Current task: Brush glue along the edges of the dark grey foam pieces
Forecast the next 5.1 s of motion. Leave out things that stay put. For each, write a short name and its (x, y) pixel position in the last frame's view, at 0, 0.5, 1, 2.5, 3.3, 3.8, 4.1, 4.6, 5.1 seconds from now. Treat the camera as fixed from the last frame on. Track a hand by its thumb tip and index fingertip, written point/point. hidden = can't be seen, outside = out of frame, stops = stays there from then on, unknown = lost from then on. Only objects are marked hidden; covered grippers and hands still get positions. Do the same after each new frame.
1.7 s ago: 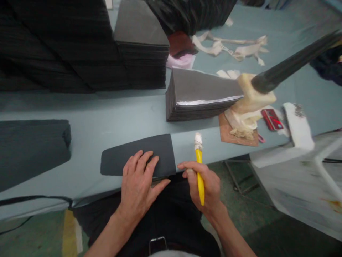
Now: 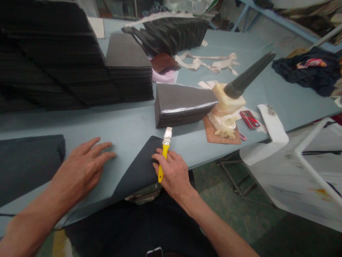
yellow-handled glue brush: (165, 154) (167, 151) (173, 149) (182, 154) (186, 154) (187, 154) (194, 156) (221, 151) (215, 155)
dark teal fabric panel: (140, 171) (142, 167) (141, 161) (143, 160) (135, 161) stops
dark grey foam piece: (184, 99) (184, 99) (184, 99) (184, 99) (187, 94) (190, 91) (194, 82) (187, 98) (188, 100)
left hand: (101, 165)/(116, 158) (144, 186)/(144, 172) (124, 155)/(124, 144) (138, 153)/(136, 142) (181, 112)/(175, 101) (176, 103)/(179, 98) (172, 86)/(172, 87) (173, 114)/(171, 111) (176, 116)/(171, 109)
right hand: (156, 163)/(152, 158) (157, 160)/(155, 155) (161, 159)/(161, 153) (172, 160)/(168, 156) (177, 158)/(175, 155) (178, 157)/(175, 155) (183, 159)/(180, 157) (204, 152)/(206, 149) (199, 157)/(200, 155)

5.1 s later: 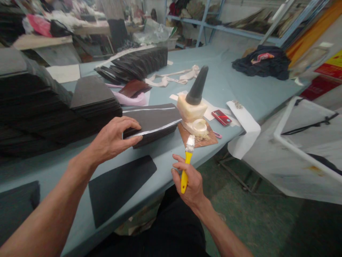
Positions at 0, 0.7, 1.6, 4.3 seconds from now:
yellow-handled glue brush: (187, 163) (188, 165) (195, 164) (144, 191)
dark grey foam piece: (150, 120) (148, 114) (103, 174) outside
left hand: (141, 137)/(139, 131) (127, 125)/(128, 124) (57, 192)/(49, 189) outside
right hand: (174, 170)/(173, 167) (176, 172)/(174, 169) (171, 171)/(178, 166) (133, 199)/(130, 198)

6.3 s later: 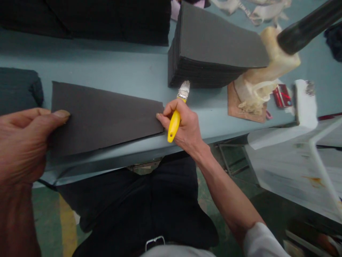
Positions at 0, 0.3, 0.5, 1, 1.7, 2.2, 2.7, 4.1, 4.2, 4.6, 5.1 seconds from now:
dark grey foam piece: (106, 118) (109, 116) (113, 115) (113, 117) (108, 119) (109, 120) (112, 119) (113, 121) stops

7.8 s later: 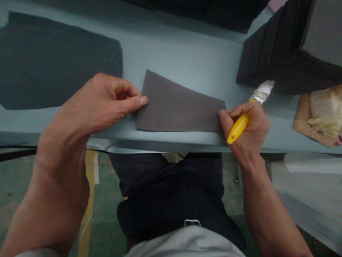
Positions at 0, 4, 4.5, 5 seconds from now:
yellow-handled glue brush: (250, 112) (240, 110) (246, 112) (234, 114)
right hand: (220, 112)/(231, 117) (219, 116)/(220, 116) (224, 115)/(220, 118) (212, 117)/(213, 118)

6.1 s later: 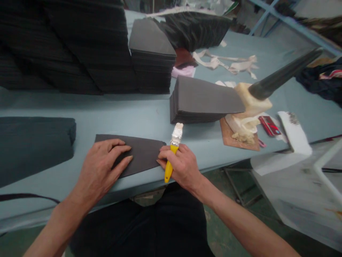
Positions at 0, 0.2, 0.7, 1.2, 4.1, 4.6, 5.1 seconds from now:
yellow-handled glue brush: (173, 152) (171, 155) (146, 156) (158, 156) hidden (159, 143) (168, 151)
left hand: (129, 157)/(130, 149) (129, 157)/(130, 149) (122, 154)/(127, 148) (128, 158)/(126, 140) unknown
right hand: (160, 157)/(160, 159) (157, 158)/(154, 161) (140, 160)/(132, 156) (153, 158)/(145, 156) unknown

